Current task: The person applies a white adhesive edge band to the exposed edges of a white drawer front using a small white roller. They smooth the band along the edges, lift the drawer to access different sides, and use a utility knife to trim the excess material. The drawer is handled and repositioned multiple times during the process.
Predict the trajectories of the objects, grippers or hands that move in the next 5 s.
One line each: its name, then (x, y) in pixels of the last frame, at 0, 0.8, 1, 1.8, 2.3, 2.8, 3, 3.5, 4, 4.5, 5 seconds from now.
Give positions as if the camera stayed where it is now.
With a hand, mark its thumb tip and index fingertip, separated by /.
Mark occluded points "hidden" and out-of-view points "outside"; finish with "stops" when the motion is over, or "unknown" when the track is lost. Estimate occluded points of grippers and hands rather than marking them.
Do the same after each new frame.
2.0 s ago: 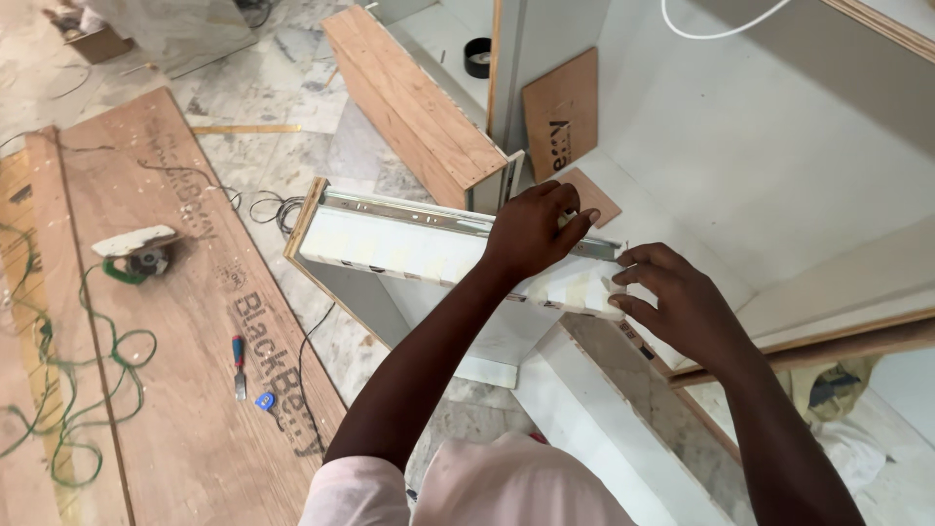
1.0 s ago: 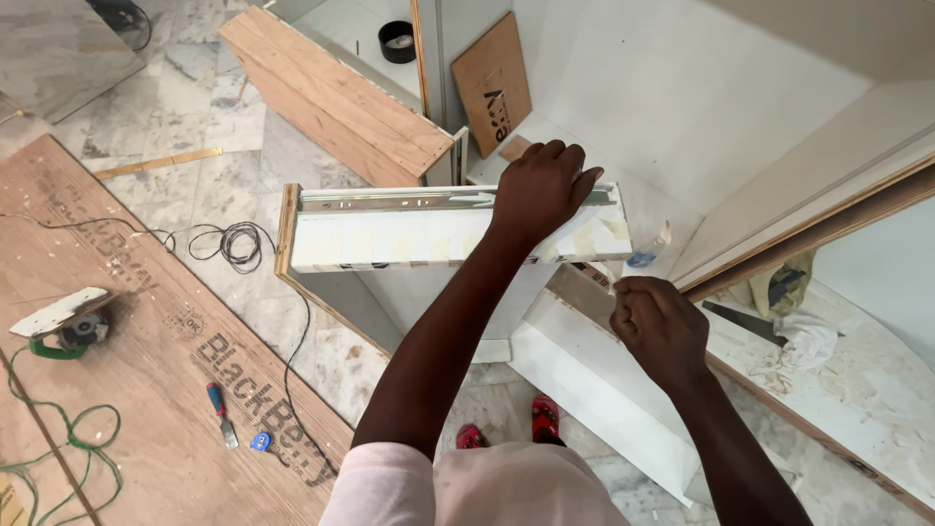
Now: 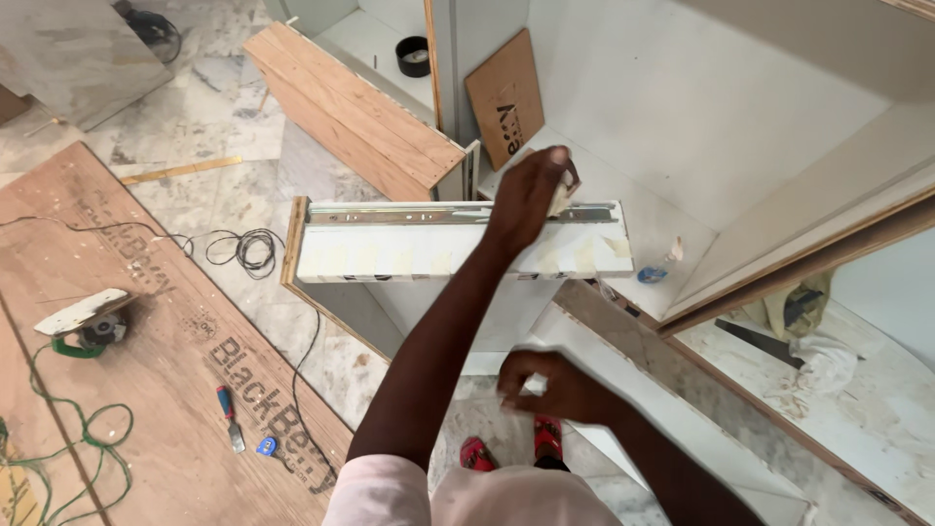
crumpled ball of masking tape: (560, 196) (574, 193) (583, 189) (589, 185) (587, 177) (525, 199) (525, 203) (524, 214) stops
strip of masking tape: (535, 384) (597, 181) hidden hidden hidden hidden hidden hidden hidden hidden hidden
left hand: (562, 152)/(568, 186) (586, 213)/(589, 178) (598, 211)/(604, 161) (590, 180)/(595, 127) (597, 180)/(597, 129) (552, 198)/(532, 177) (542, 198)/(534, 194) (552, 211)/(535, 199) stops
right hand: (512, 411)/(517, 396) (601, 177)/(606, 180) (613, 174)/(626, 161) (617, 181)/(587, 172) (612, 174)/(581, 188) (649, 162)/(643, 153) (694, 171)/(681, 164) (610, 236)/(617, 237) (667, 221)/(662, 226) (639, 259)/(623, 251) (638, 259)/(625, 245)

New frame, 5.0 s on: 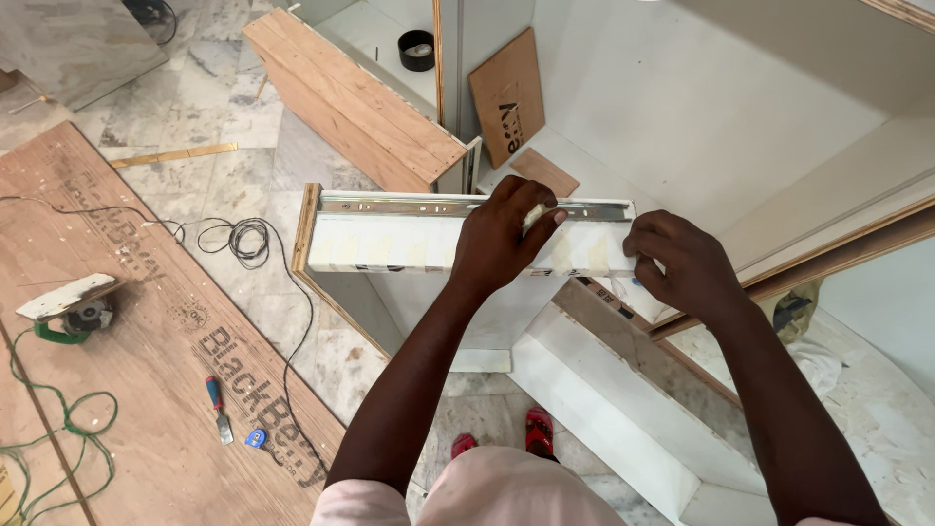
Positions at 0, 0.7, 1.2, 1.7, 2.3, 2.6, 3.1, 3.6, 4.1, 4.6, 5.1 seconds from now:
strip of masking tape: (621, 248) (623, 247) (649, 241) (653, 230) (608, 281) (491, 350) (575, 181) (561, 190) hidden hidden hidden
left hand: (560, 214)/(546, 204) (561, 213)/(545, 205) (561, 213)/(547, 203) (562, 213)/(549, 205) (562, 212)/(548, 203) (540, 195)/(565, 186) (533, 229)/(554, 163) (559, 228)/(559, 165) (562, 222)/(544, 195) (546, 197)/(554, 199) (558, 218)/(543, 164)
right hand: (644, 264)/(632, 250) (654, 255)/(628, 246) (674, 239)/(672, 229) (644, 239)/(655, 249) (583, 279)/(576, 284) (494, 346)/(503, 350) (568, 186)/(584, 196) (546, 231)/(557, 197) (641, 215)/(619, 212) (622, 241)/(610, 232) (622, 236)/(610, 225)

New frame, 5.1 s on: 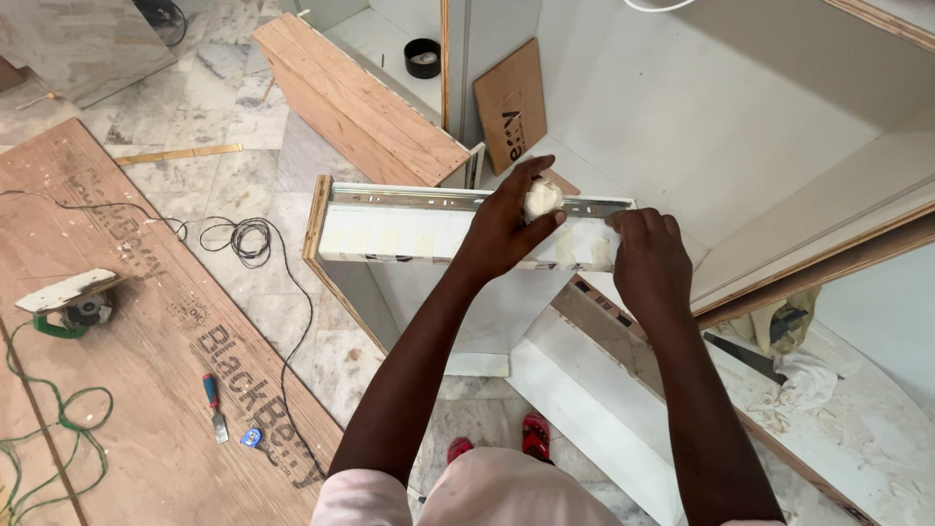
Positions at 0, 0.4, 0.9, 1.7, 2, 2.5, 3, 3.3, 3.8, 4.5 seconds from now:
crumpled ball of masking tape: (542, 199) (552, 209) (549, 204) (550, 207) (554, 206) (555, 204) (555, 210) (556, 207) (557, 210) (561, 217)
strip of masking tape: (602, 250) (600, 251) (612, 265) (594, 282) (598, 274) (594, 274) (593, 284) (589, 278) (523, 283) (576, 194)
left hand: (564, 215)/(550, 162) (579, 232)/(554, 190) (575, 221)/(557, 187) (577, 220)/(561, 182) (575, 218)/(565, 183) (581, 217)/(567, 187) (582, 219)/(569, 184) (584, 223)/(568, 186) (580, 227)/(566, 190) (578, 251)/(571, 162)
right hand: (625, 236)/(614, 225) (614, 243)/(615, 238) (636, 235)/(631, 239) (599, 307)/(591, 288) (583, 298)/(586, 267) (593, 295)/(596, 280) (596, 307)/(595, 275) (601, 275)/(603, 268) (537, 270)/(534, 265) (590, 199)/(590, 191)

